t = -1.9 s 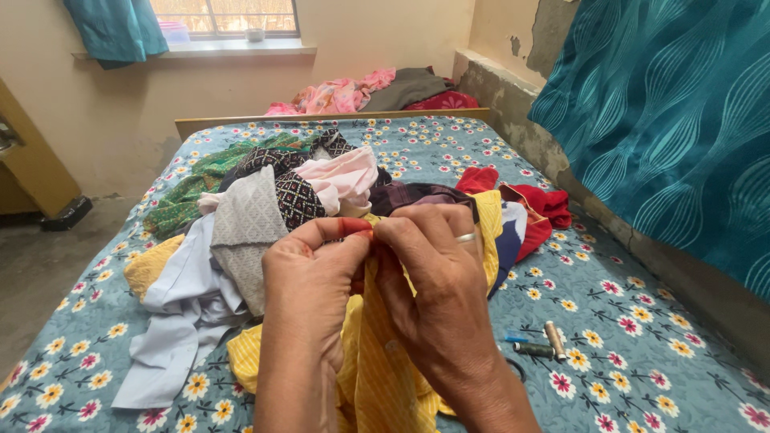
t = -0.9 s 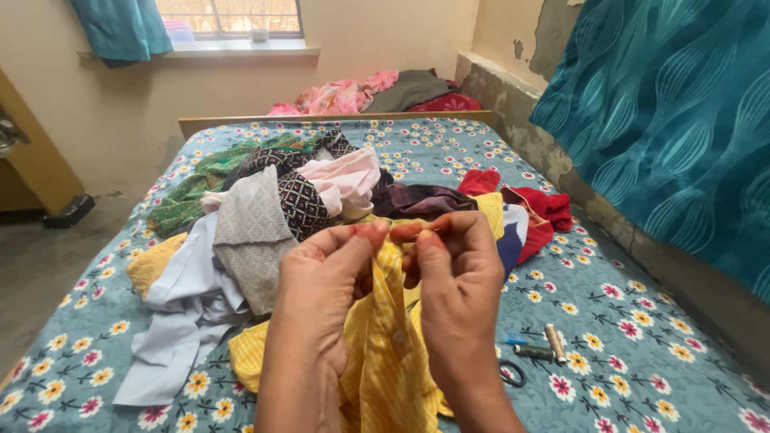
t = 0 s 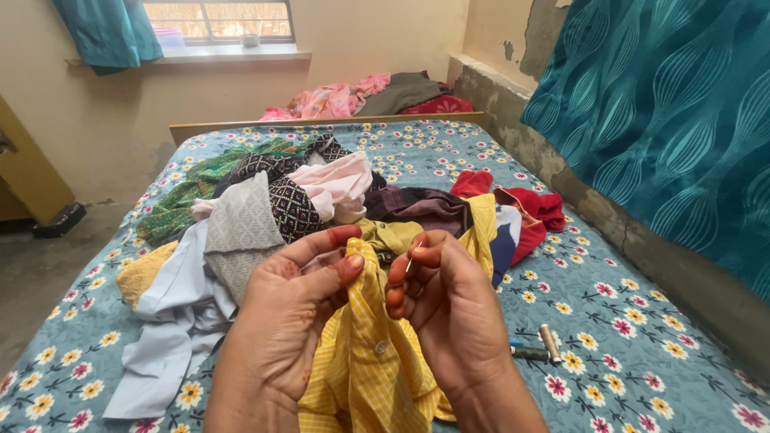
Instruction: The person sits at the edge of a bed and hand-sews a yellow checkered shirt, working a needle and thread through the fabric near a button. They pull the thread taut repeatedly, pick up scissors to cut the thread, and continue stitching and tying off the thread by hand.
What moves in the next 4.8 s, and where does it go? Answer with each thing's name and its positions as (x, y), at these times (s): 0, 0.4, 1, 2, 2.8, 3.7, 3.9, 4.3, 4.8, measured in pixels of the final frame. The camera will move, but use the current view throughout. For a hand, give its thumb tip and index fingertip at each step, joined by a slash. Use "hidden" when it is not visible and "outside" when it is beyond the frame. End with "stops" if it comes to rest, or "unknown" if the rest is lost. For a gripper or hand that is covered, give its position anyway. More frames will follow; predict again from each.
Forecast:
sewing needle with thread: (411, 259) (383, 257) (369, 275) (371, 291) (376, 280) hidden hidden hidden hidden
left hand: (354, 262)/(357, 232) (357, 254)/(351, 252) (342, 252)/(329, 255) (338, 240)/(314, 227) (338, 257)/(339, 260) (358, 272)/(356, 277) (372, 290)/(370, 295) (359, 294)/(355, 306) (338, 267)/(327, 272)
right hand: (424, 250)/(418, 249) (396, 253)/(391, 252) (380, 263)/(374, 269) (385, 273)/(380, 277) (389, 263)/(384, 266) (401, 265)/(401, 270) (397, 263)/(400, 265) (401, 262)/(402, 269) (392, 266)/(391, 272)

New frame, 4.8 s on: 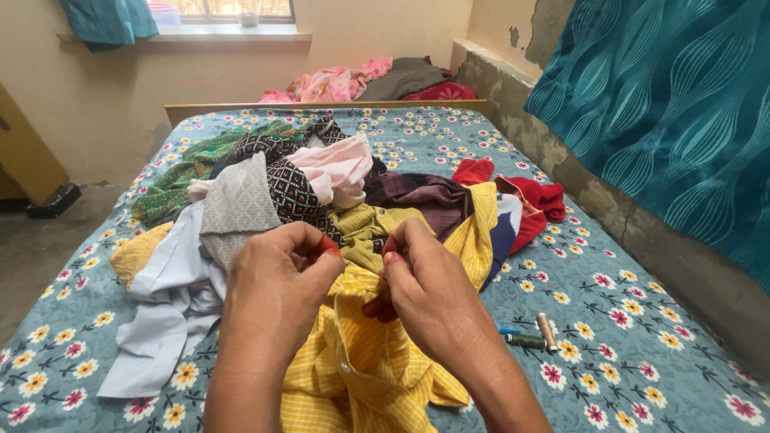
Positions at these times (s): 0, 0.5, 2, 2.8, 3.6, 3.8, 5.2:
left hand: (336, 252)/(325, 257) (347, 234)/(353, 236) (344, 226)/(351, 230) (342, 229)/(351, 232) (338, 230)/(348, 229) (339, 230)/(352, 230) (362, 253)/(374, 244)
right hand: (392, 252)/(390, 258) (389, 240)/(388, 240) (370, 249)/(365, 243) (368, 252)/(361, 247) (369, 252)/(361, 248) (370, 248)/(363, 246) (384, 233)/(377, 237)

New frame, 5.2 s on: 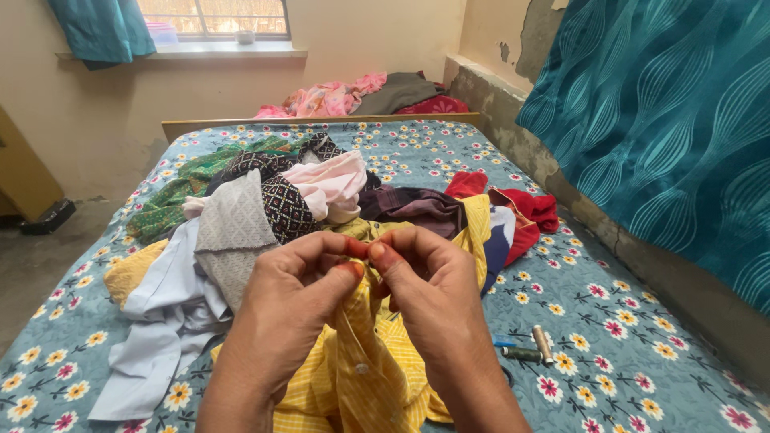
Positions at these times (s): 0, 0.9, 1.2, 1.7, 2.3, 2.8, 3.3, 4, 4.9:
yellow checkered shirt: (359, 364) (359, 363) (360, 363) (360, 364) (364, 370) (362, 378) stops
left hand: (356, 269)/(368, 260) (344, 258)/(351, 263) (345, 263)/(347, 267) (357, 272)/(358, 271) (360, 253)/(360, 259) (361, 249)/(356, 253) (363, 255)/(352, 254) (322, 236)/(345, 250) (356, 231)/(361, 237)
right hand: (378, 248)/(371, 252) (369, 260)/(368, 264) (371, 257)/(372, 258) (375, 259)/(379, 257) (381, 250)/(384, 247) (380, 244)/(383, 241) (372, 250)/(378, 246) (367, 258)/(368, 255) (370, 251)/(364, 245)

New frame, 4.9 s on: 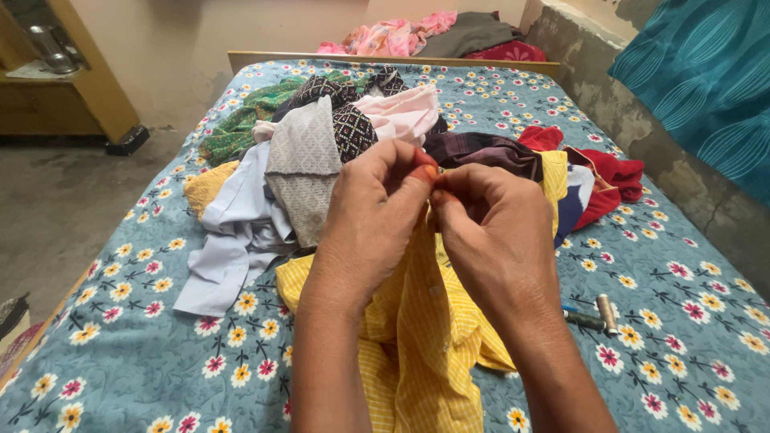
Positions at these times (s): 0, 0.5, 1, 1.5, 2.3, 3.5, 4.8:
yellow checkered shirt: (419, 315) (420, 316) (424, 316) (428, 318) (427, 313) (433, 315) (441, 318)
sewing needle with thread: (439, 172) (447, 176) (462, 159) (456, 158) (628, 53) (524, 110) (506, 142)
left hand: (429, 167)/(432, 174) (442, 179)/(420, 148) (433, 219)/(417, 205) (449, 218)/(454, 198) (441, 181)/(438, 173) (431, 168)/(425, 169) (465, 175)/(449, 179)
right hand: (441, 189)/(433, 184) (458, 176)/(459, 151) (481, 153)/(467, 147) (467, 156)/(454, 152) (601, 80)/(593, 90) (545, 102)/(541, 103) (521, 134)/(510, 133)

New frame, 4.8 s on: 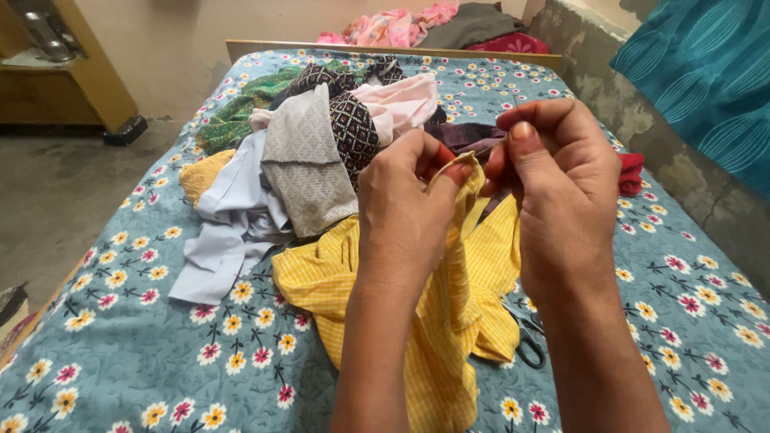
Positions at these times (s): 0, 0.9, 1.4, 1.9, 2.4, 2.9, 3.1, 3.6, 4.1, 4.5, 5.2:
yellow checkered shirt: (436, 307) (429, 306) (432, 300) (438, 305) (438, 303) (437, 300) (429, 298) (427, 301) (438, 290) (436, 281) (429, 284)
sewing needle with thread: (503, 130) (486, 137) (489, 141) (519, 136) (524, 128) (554, 129) (557, 139) (583, 117) (589, 138) hidden hidden
left hand: (462, 164)/(445, 168) (445, 158)/(440, 182) (484, 157)/(483, 180) (477, 181)/(473, 181) (459, 200)/(449, 201) (450, 188)/(443, 188) (441, 194)/(437, 195) (459, 181)/(442, 179) (464, 209)/(465, 202) (468, 174)/(463, 176) (425, 188)/(436, 200)
right hand: (518, 121)/(507, 121) (500, 134)/(490, 135) (503, 133)/(490, 136) (533, 126)/(524, 132) (538, 114)/(526, 117) (579, 120)/(569, 117) (588, 133)/(575, 128) (615, 113)/(600, 105) (614, 149)/(610, 141) (487, 169)/(461, 192) (473, 182)/(451, 191)

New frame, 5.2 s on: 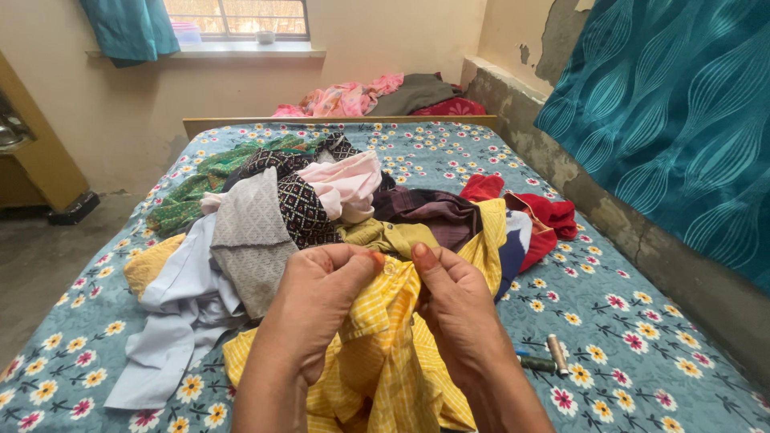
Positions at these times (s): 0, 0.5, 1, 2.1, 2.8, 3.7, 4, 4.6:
yellow checkered shirt: (387, 355) (373, 358) (374, 360) (382, 379) (378, 384) (379, 378) (380, 376) (389, 375)
left hand: (375, 258)/(387, 269) (352, 260)/(364, 271) (363, 257)/(371, 269) (366, 228)/(373, 242) (397, 279)/(392, 277) (388, 265)/(388, 275) (375, 254)/(386, 265) (378, 237)/(389, 245)
right hand: (420, 248)/(402, 257) (387, 264)/(402, 296) (384, 268)/(377, 283) (396, 260)/(392, 269) (411, 250)/(450, 288) (431, 239)/(450, 276) (459, 243)/(455, 267) (455, 269)/(448, 291)

